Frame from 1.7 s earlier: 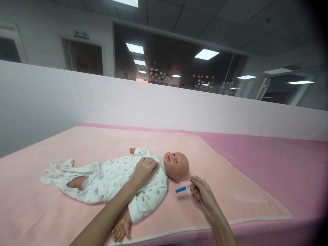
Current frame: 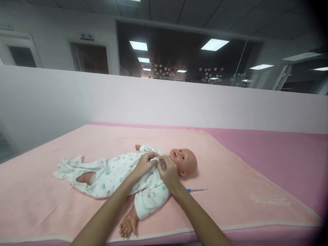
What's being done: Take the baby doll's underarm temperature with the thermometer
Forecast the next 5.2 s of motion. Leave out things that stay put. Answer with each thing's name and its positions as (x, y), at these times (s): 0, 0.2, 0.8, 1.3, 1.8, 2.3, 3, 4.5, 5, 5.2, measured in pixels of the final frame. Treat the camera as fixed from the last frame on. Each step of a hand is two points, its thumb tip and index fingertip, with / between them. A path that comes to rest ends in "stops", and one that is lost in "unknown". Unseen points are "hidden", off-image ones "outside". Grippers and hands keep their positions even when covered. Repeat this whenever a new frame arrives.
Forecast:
white patterned baby onesie: (123, 174) (123, 173) (124, 178) (124, 179) (125, 181) (126, 181) (126, 181) (124, 183) stops
left hand: (157, 160)/(162, 156) (158, 160)/(162, 157) (147, 169)/(152, 158) (147, 165)/(148, 162) (147, 163)/(144, 160) (147, 165)/(144, 160) (146, 166)/(139, 160) (133, 165)/(133, 158) (132, 171)/(136, 165) (133, 169)/(135, 162)
right hand: (161, 162)/(158, 161) (162, 161)/(159, 160) (163, 164)/(159, 164) (151, 161)/(147, 160) (150, 166)/(147, 163) (150, 165)/(147, 162) (150, 165)/(147, 165) (136, 171)/(135, 171) stops

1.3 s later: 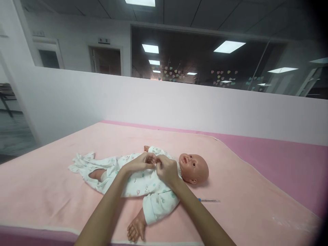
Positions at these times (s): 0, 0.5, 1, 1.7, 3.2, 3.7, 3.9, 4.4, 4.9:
left hand: (157, 168)/(157, 165) (157, 165)/(154, 162) (157, 167)/(154, 162) (156, 168)/(149, 162) (143, 166)/(143, 159) (142, 172)/(145, 166) (143, 170)/(145, 163) (143, 170)/(146, 163) (146, 164)/(147, 161)
right hand: (161, 163)/(156, 162) (160, 169)/(157, 165) (160, 167)/(157, 164) (160, 168)/(157, 168) (146, 173)/(144, 172) (146, 174)/(144, 173) (146, 173)/(144, 171) (146, 173)/(146, 171) (149, 174)/(148, 172)

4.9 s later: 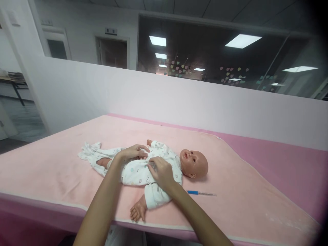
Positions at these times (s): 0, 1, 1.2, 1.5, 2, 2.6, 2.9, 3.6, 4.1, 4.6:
glass thermometer with blue cap: (201, 193) (203, 169) (181, 137) (168, 135) (171, 148) (169, 147) (170, 145) hidden hidden hidden
white patterned baby onesie: (135, 172) (136, 162) (135, 162) (135, 161) (136, 162) (135, 162) (136, 162) (137, 163) (137, 165) (137, 166)
left hand: (149, 156)/(150, 153) (177, 160)/(175, 155) (173, 163)/(173, 157) (166, 146)/(165, 151) (167, 142)/(168, 145) (169, 144)/(171, 147) (169, 146)/(170, 147) (167, 149)/(167, 154) (164, 140)/(162, 143) (165, 145)/(158, 151)
right hand: (151, 165)/(150, 163) (210, 167)/(210, 174) (188, 138)/(187, 141) (174, 133)/(174, 137) (175, 146)/(176, 146) (170, 152)/(171, 147) (172, 153)/(171, 148) (172, 149)/(169, 149) unknown

